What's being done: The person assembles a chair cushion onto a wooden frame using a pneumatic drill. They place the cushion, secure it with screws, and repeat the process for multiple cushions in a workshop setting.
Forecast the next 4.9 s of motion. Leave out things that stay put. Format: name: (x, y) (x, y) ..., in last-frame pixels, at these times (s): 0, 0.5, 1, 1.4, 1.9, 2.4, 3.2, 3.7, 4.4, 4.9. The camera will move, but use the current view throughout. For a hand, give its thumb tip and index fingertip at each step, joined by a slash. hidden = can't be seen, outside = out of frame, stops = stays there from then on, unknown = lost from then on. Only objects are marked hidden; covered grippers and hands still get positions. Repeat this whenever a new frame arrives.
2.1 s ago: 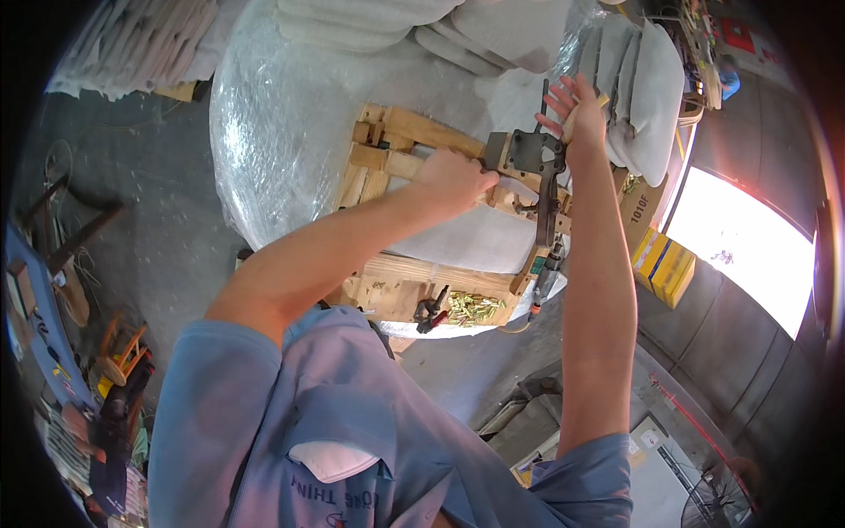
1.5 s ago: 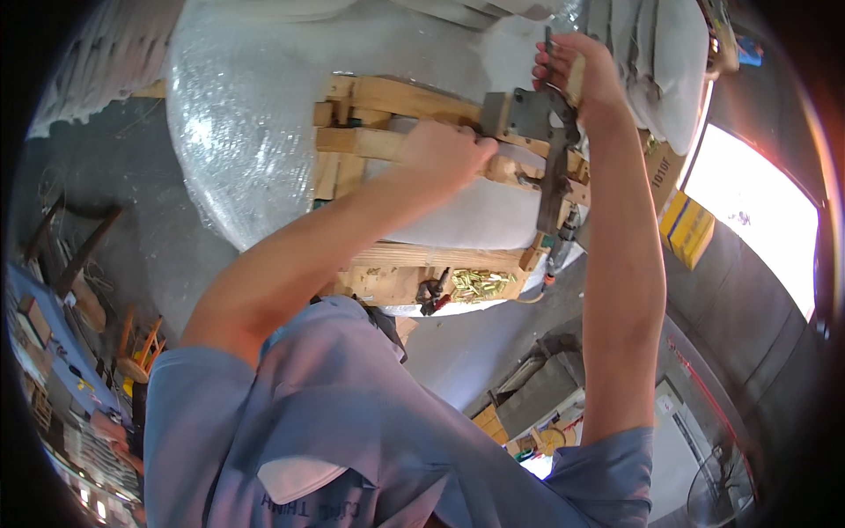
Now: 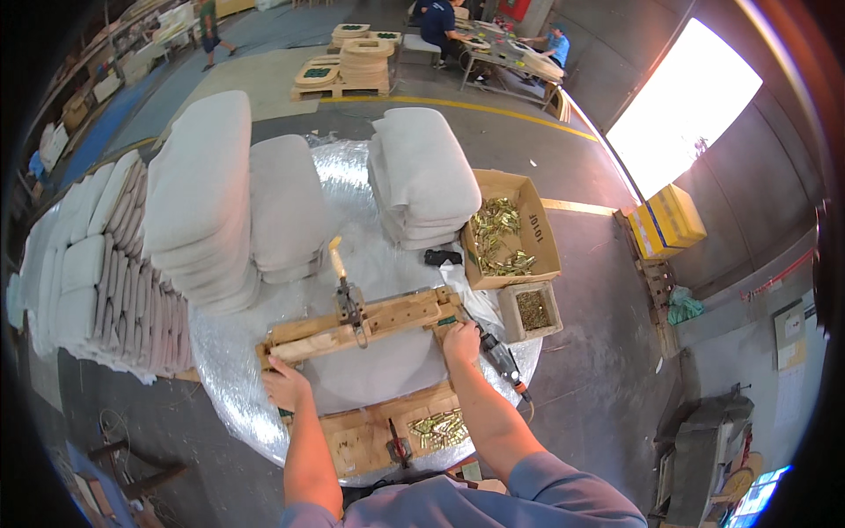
small brass bracket: hidden hidden hidden hidden (424, 430) (398, 417) (319, 378) (297, 368) (297, 372) (297, 375)
small brass bracket: hidden hidden hidden hidden (459, 424) (410, 416) (434, 356) (439, 358) (449, 340) (452, 338)
left hand: (273, 356)/(269, 374) (268, 367)/(270, 383) (302, 398)/(289, 392) (426, 427)/(422, 425) (423, 434)/(422, 431) (394, 414)/(404, 419) (319, 384)/(314, 382) (303, 377)/(300, 378) stops
right hand: (460, 323)/(465, 324) (459, 327)/(462, 333) (471, 408)/(476, 404) (463, 420)/(468, 419) (460, 424)/(464, 422) (412, 419)/(417, 416) (431, 360)/(435, 356) (431, 361)/(434, 358) (437, 345)/(449, 337) (447, 341)/(452, 338)

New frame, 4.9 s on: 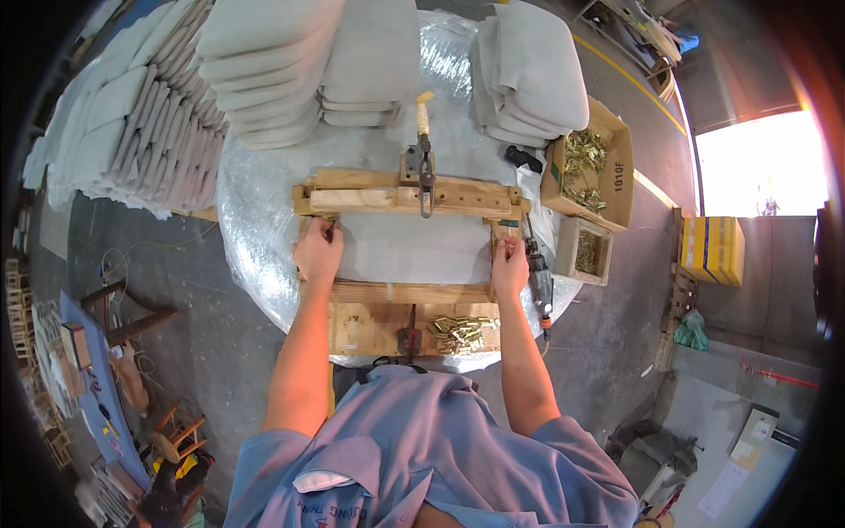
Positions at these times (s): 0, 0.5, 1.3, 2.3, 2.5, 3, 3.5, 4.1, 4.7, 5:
pneumatic drill with orange collar: (540, 279) (540, 279) (540, 279) (544, 262) (543, 264) (544, 270) (443, 337) (390, 375) (407, 351) (461, 391)
left hand: (336, 227)/(328, 231) (335, 229)/(329, 229) (333, 229)/(327, 227) (341, 228)/(334, 221) (338, 228)/(330, 223) (340, 218)/(333, 214) (419, 353)/(423, 345) (367, 366)/(372, 359) (377, 342)/(397, 333) (428, 379)/(448, 374)
right hand: (500, 242)/(505, 241) (492, 241)/(504, 244) (493, 241)/(502, 247) (533, 256)/(539, 254) (535, 283)/(558, 272) (528, 281)/(540, 279) (436, 354)/(450, 330) (381, 356)/(380, 332) (415, 388)/(416, 390) (441, 405)/(457, 363)

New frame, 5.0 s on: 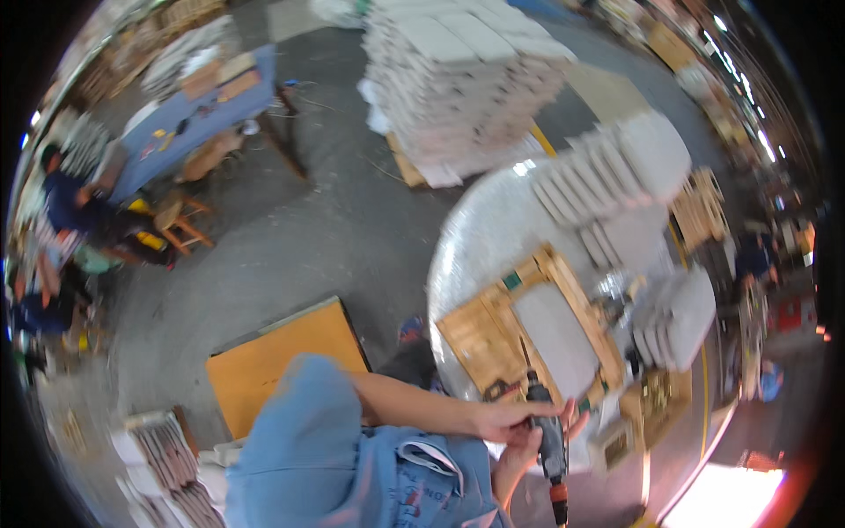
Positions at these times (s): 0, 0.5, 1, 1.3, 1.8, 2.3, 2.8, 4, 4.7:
pneumatic drill with orange collar: (548, 433) (538, 473) (567, 483) (563, 462) (525, 396) (526, 397) (535, 429) (529, 404) (545, 428)
left hand: (556, 404)/(559, 414) (463, 359)/(452, 366) (449, 360)/(461, 328) (449, 359)/(460, 327) (453, 357)/(462, 329) (453, 353)/(460, 331) (495, 335)/(488, 353) (462, 307)/(482, 310) (501, 357)/(494, 363)
right hand: (531, 431)/(551, 418) (525, 457)/(548, 463) (562, 468)/(578, 479) (558, 457)/(574, 461) (502, 384)/(525, 379) (505, 384)/(527, 382) (514, 422)/(539, 415) (507, 394)/(528, 387) (527, 419)/(549, 411)

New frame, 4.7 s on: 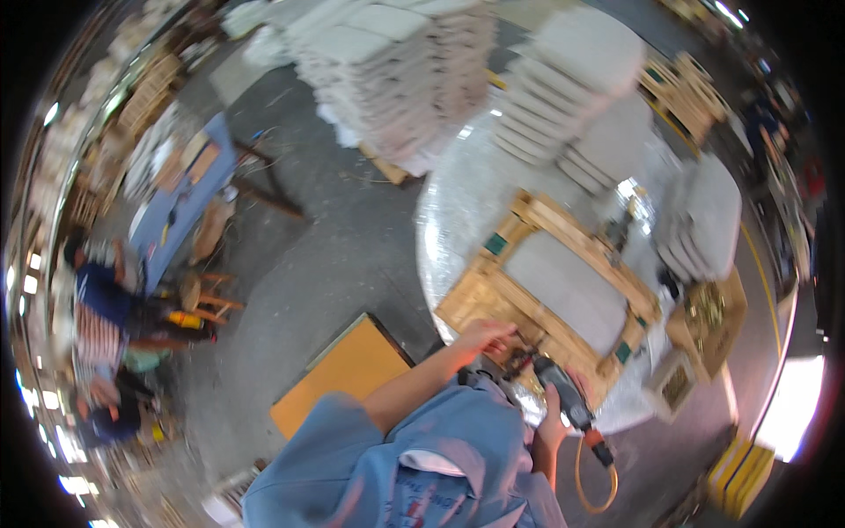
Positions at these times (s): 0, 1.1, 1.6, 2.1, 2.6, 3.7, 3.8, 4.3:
pneumatic drill with orange collar: (566, 396) (596, 389) (650, 414) (667, 384) (661, 370) (676, 329) (675, 339) (619, 392)
left hand: (512, 326)/(509, 334) (541, 323)/(544, 332) (577, 336)/(579, 351) (607, 334)/(614, 329) (605, 333)/(618, 325) (610, 337)/(618, 329) (599, 323)/(603, 324) (528, 298)/(546, 304)
right hand: (549, 389)/(573, 374) (599, 385)/(618, 371) (652, 407)/(670, 402) (657, 370)/(678, 369) (648, 354)/(671, 353) (661, 319)/(678, 314) (658, 330)/(678, 323) (603, 385)/(634, 371)

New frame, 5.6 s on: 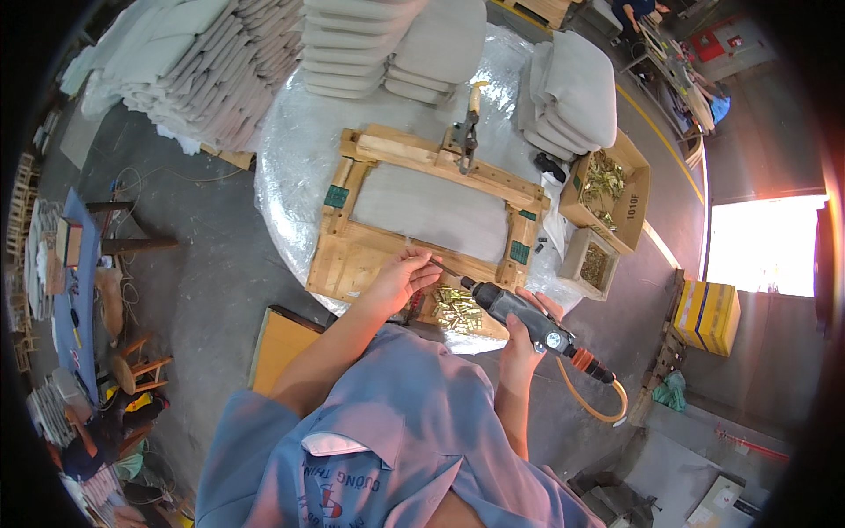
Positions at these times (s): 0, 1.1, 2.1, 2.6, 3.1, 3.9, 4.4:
pneumatic drill with orange collar: (528, 321) (567, 259) (568, 238) (473, 304) (431, 297) (438, 240) (398, 195)
left hand: (423, 253)/(428, 254) (400, 208)/(404, 219) (389, 208)/(406, 217) (376, 208)/(403, 218) (375, 224)/(382, 231) (352, 190)/(359, 197) (364, 213)/(375, 194)
right hand: (510, 319)/(541, 295) (547, 248)/(573, 239) (544, 230)/(568, 220) (448, 295)/(489, 281) (408, 280)/(451, 276) (435, 235)/(459, 228) (375, 197)/(410, 174)

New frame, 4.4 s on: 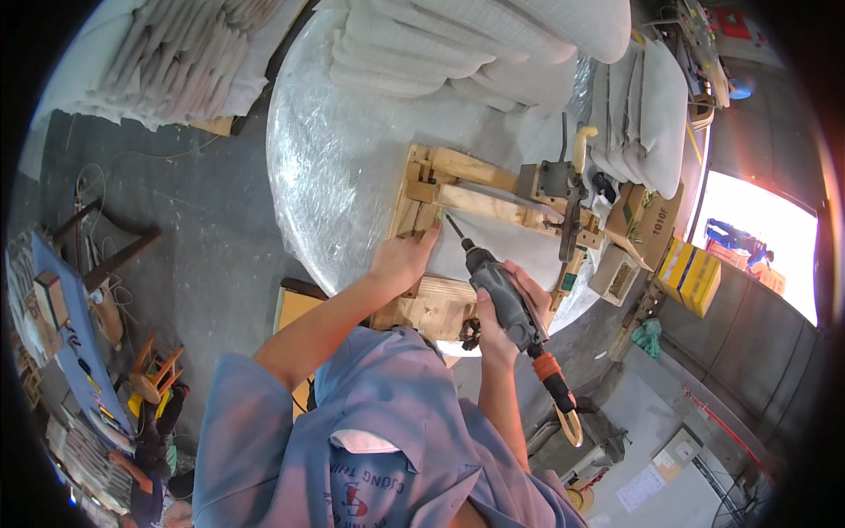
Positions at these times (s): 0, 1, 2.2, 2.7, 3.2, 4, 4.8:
pneumatic drill with orange collar: (507, 301) (477, 281) (493, 378) (495, 373) (501, 370) (501, 352) (506, 294)
left hand: (425, 249)/(435, 224) (428, 256)/(436, 224) (382, 228)/(428, 233) (401, 266)/(414, 267) (400, 249)/(404, 256) (402, 242)/(419, 248) (425, 228)/(397, 198)
right hand: (477, 291)/(520, 276) (447, 270)/(481, 246) (466, 373)/(510, 350) (474, 372)/(517, 348) (482, 367)/(525, 342) (480, 348)/(519, 328) (479, 282)/(514, 262)

